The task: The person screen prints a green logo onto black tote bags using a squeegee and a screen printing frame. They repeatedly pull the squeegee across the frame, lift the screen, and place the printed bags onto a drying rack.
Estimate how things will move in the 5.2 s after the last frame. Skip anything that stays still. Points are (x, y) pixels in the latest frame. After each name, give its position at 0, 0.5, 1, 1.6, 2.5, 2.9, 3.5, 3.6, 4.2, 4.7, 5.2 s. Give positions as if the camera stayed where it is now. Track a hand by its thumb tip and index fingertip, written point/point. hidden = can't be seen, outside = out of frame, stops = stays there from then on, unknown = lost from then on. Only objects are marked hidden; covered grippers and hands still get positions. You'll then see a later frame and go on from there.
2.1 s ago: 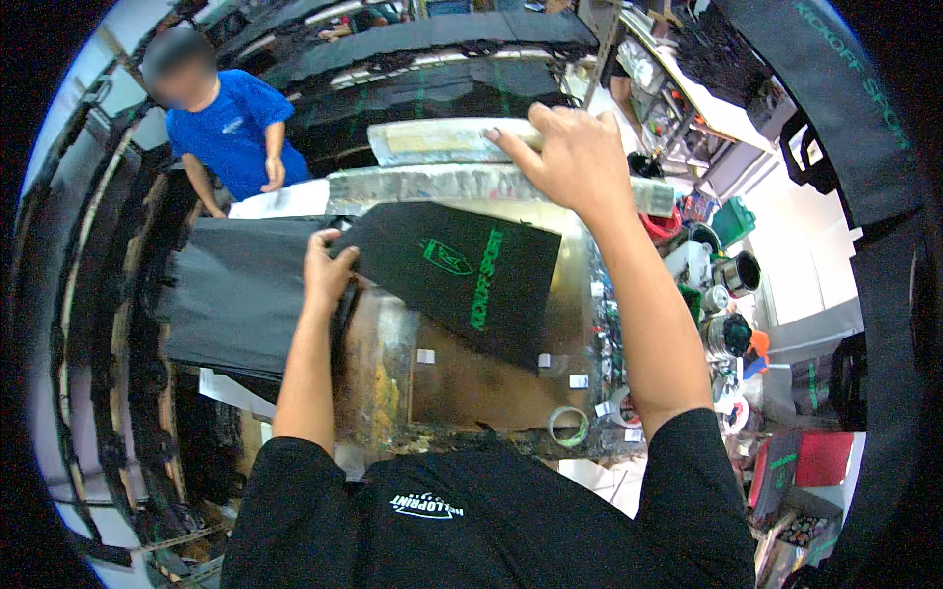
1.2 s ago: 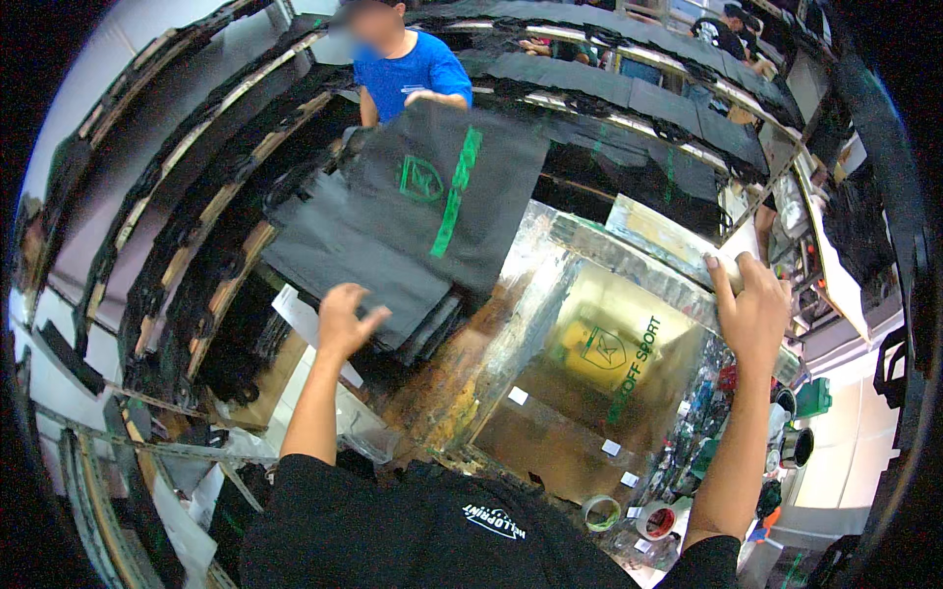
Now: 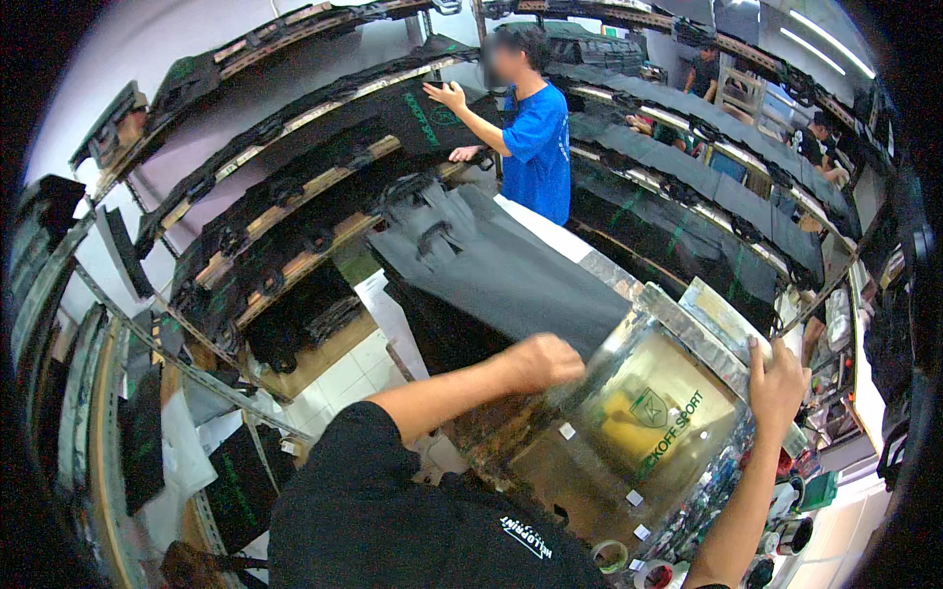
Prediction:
wooden squeegee: (731, 321) (725, 325) (731, 321) (731, 316) (630, 440) (630, 427) (685, 355) (687, 354) (686, 351) (686, 358) (658, 399)
screen printing frame with green ink: (704, 342) (694, 355) (700, 357) (706, 343) (650, 417) stops
black tote bag: (523, 294) (640, 414) (651, 420) (652, 418) (599, 345) stops
left hand: (566, 374)/(570, 370) (614, 519)/(637, 484) (601, 520)/(630, 476) (595, 522)/(623, 481) (545, 398)/(555, 420) (542, 396)/(551, 418) (536, 402)/(539, 428) (537, 402)/(540, 429) (553, 407)/(549, 458) (679, 357)/(667, 335) (648, 399)/(639, 375)
right hand: (757, 343)/(774, 349) (745, 343)/(766, 358) (750, 331)/(769, 352) (750, 331)/(770, 350) (645, 475)/(667, 453) (644, 461)/(662, 440) (697, 381)/(712, 359) (699, 379)/(713, 357) (706, 378)/(714, 359) (700, 386)/(707, 368) (679, 421)/(682, 410)

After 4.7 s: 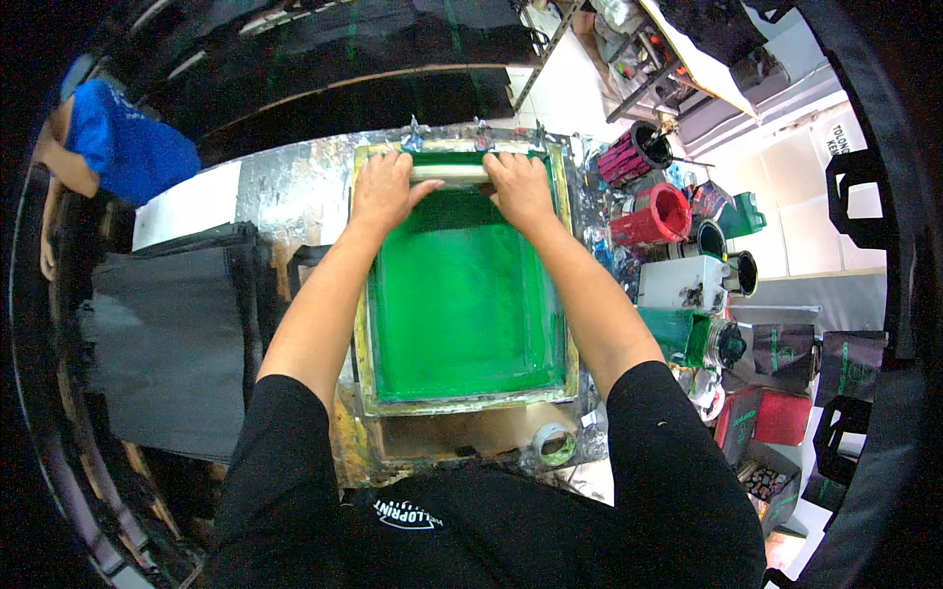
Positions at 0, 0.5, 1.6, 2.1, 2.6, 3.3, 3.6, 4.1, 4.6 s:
wooden squeegee: (449, 175) (454, 256) (459, 382) (470, 388) (463, 222) (474, 143) (467, 159) (491, 156) (466, 170)
screen printing frame with green ink: (464, 277) (464, 277) (464, 269) (471, 279) (479, 262) (483, 207) (482, 218) (492, 211) (481, 214)
black tote bag: (306, 265) (306, 265) (306, 265) (306, 265) (306, 265) (431, 328) (286, 350) hidden hidden
left hand: (438, 184)/(402, 170) (441, 268)/(406, 254) (392, 406)/(356, 368) (374, 407)/(329, 370) (361, 341)/(306, 318) (267, 269)/(254, 248) (132, 306)/(129, 284) (149, 365)/(134, 372) (234, 398)/(223, 400)
right hand: (496, 190)/(489, 165) (503, 256)/(494, 241) (500, 395)/(496, 375) (509, 402)/(523, 368) (518, 227)/(593, 187) (540, 144)/(608, 138) (541, 160)/(612, 161) (557, 160)/(623, 164) (544, 179)/(608, 167)

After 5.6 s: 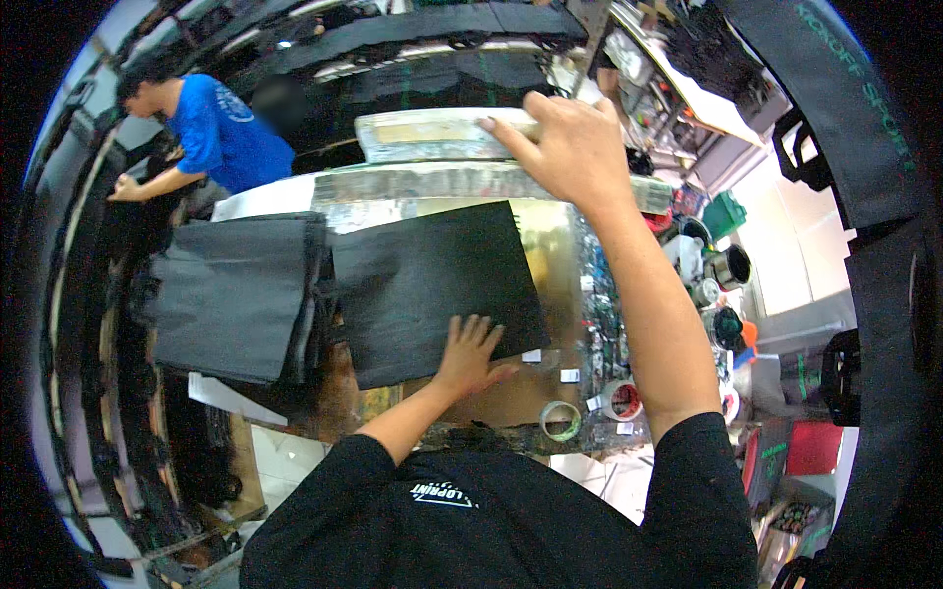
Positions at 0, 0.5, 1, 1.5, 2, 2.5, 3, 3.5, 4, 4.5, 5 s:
wooden squeegee: (464, 135) (466, 122) (458, 126) (466, 274) (491, 319) (484, 284) (474, 198) (482, 184) (489, 197) (481, 264) (478, 340)
screen printing frame with green ink: (483, 184) (483, 173) (480, 170) (482, 246) (487, 269) stops
black tote bag: (438, 292) (463, 282) (486, 273) (369, 265) stops
right hand: (487, 126)/(539, 127) (486, 104)/(538, 111) (491, 119)/(546, 116) (511, 285)/(526, 252) (535, 336)/(538, 302) (535, 290)/(525, 266) (511, 203)/(506, 176) (520, 199)/(519, 172) (524, 217)/(520, 191) (520, 270)/(510, 254) (519, 342)/(508, 330)

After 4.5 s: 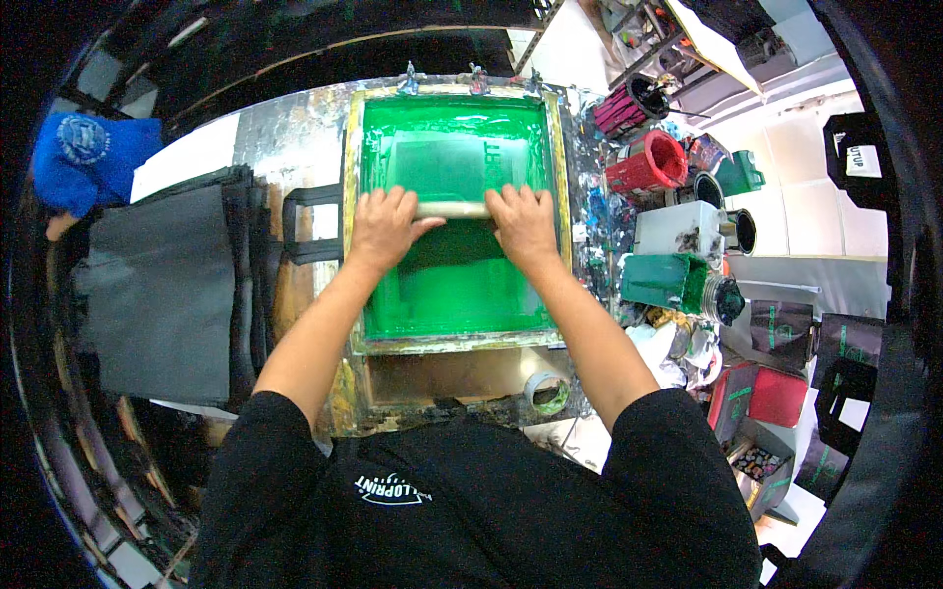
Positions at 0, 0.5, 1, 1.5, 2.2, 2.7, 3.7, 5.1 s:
wooden squeegee: (452, 211) (452, 307) (452, 326) (458, 323) (459, 68) (460, 56) (455, 59) (443, 72)
screen printing frame with green ink: (457, 221) (457, 221) (456, 217) (460, 215) (461, 137) (470, 122) (458, 103) (455, 119)
black tote bag: (315, 224) (315, 224) (315, 224) (315, 224) (455, 226) (450, 223) (149, 278) (180, 550)
black tote bag: (162, 292) (162, 292) (162, 292) (162, 292) (162, 292) (162, 292) (162, 292) (319, 246)
left hand: (436, 221)/(405, 212) (440, 321)/(409, 312) (380, 353)/(348, 316) (365, 355)/(320, 311) (375, 301)/(332, 285) (331, 248)/(318, 234) (141, 415)/(150, 435) (482, 299)/(470, 270)
right hand: (500, 217)/(489, 197) (500, 305)/(488, 292) (492, 349)/(495, 322) (482, 344)/(520, 309) (508, 77)/(590, 72) (515, 48)/(593, 59) (535, 64)/(590, 58) (535, 62)/(605, 79)

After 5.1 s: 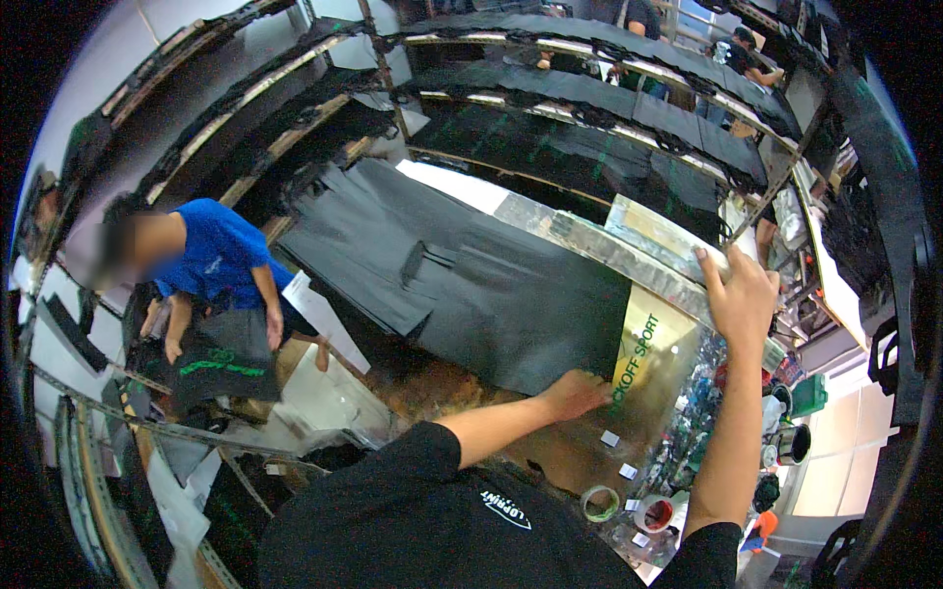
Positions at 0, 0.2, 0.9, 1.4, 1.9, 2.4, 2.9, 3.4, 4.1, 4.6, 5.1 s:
wooden squeegee: (670, 243) (671, 241) (678, 247) (677, 247) (671, 245) (665, 248) (601, 372) (587, 397) (624, 307) (634, 277) (634, 284)
screen printing frame with green ink: (656, 277) (650, 276) (653, 285) (655, 288) (652, 283) (649, 285) (621, 338) (614, 343) stops
black tote bag: (516, 312) (560, 333) (596, 348) (605, 359) (605, 354) (605, 349) (528, 292) stops
left hand: (598, 411)/(600, 391) (594, 450)/(600, 404) (586, 458)/(605, 409) (592, 475)/(613, 427) (590, 474)/(604, 422) (593, 444)/(598, 387) (499, 343)/(525, 361) (501, 361)/(522, 380) (493, 371)/(511, 393) (513, 386)/(503, 424) (623, 285)/(607, 266)
right hand: (705, 253)/(731, 274) (704, 259)/(732, 278) (696, 249)/(724, 267) (695, 251)/(725, 268) (694, 255)/(724, 275) (693, 259)/(721, 281) (629, 404)/(645, 379) (614, 429)/(628, 401) (648, 334)/(657, 306) (658, 305)/(667, 278) (655, 313)/(660, 289)

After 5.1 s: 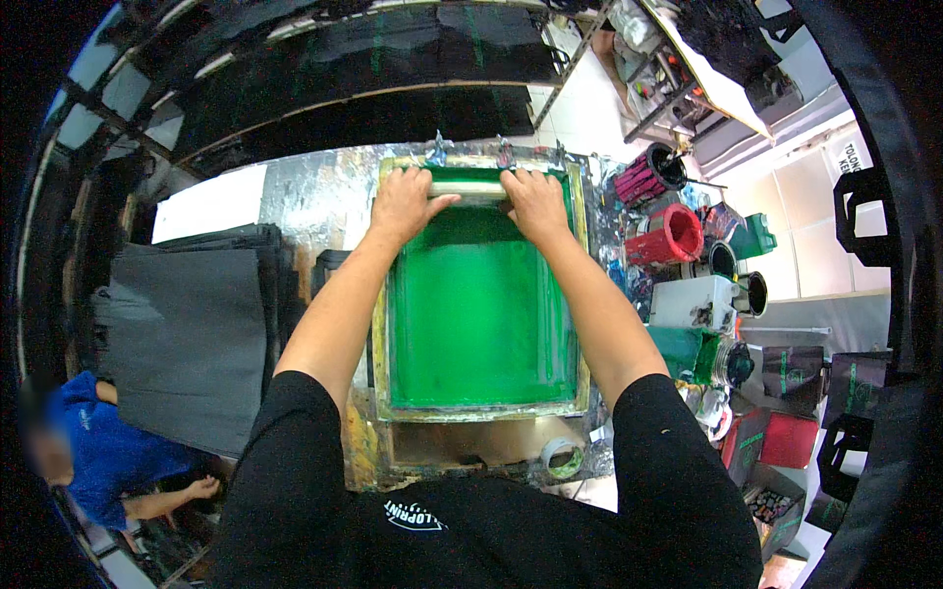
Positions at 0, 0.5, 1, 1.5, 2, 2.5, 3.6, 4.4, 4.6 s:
wooden squeegee: (469, 191) (470, 269) (472, 381) (472, 392) (479, 400) (502, 221) (495, 153) (488, 150) (483, 157)
screen printing frame with green ink: (479, 292) (479, 292) (479, 292) (482, 290) (487, 299) (501, 243) (485, 202) (502, 187) (498, 191)
black tote bag: (332, 268) (332, 268) (332, 268) (332, 268) (332, 268) (332, 268) (219, 360) (154, 549) (154, 549)
black tote bag: (187, 343) (187, 343) (187, 343) (187, 343) (187, 343) (187, 343) (187, 343) (187, 343) (186, 320)
left hand: (455, 203)/(422, 188) (455, 280)/(422, 269) (458, 393)/(425, 384) (406, 411)/(373, 377) (391, 416)/(348, 376) (391, 340)/(330, 310) (123, 418)/(116, 403) (269, 386)/(244, 380) (272, 359)/(244, 357)
right hand: (513, 210)/(506, 181) (520, 271)/(508, 253) (519, 377)/(513, 370) (512, 412)/(506, 391) (528, 412)/(528, 378) (547, 231)/(601, 192) (568, 170)/(621, 150) (571, 170)/(619, 148) (559, 173)/(611, 153)

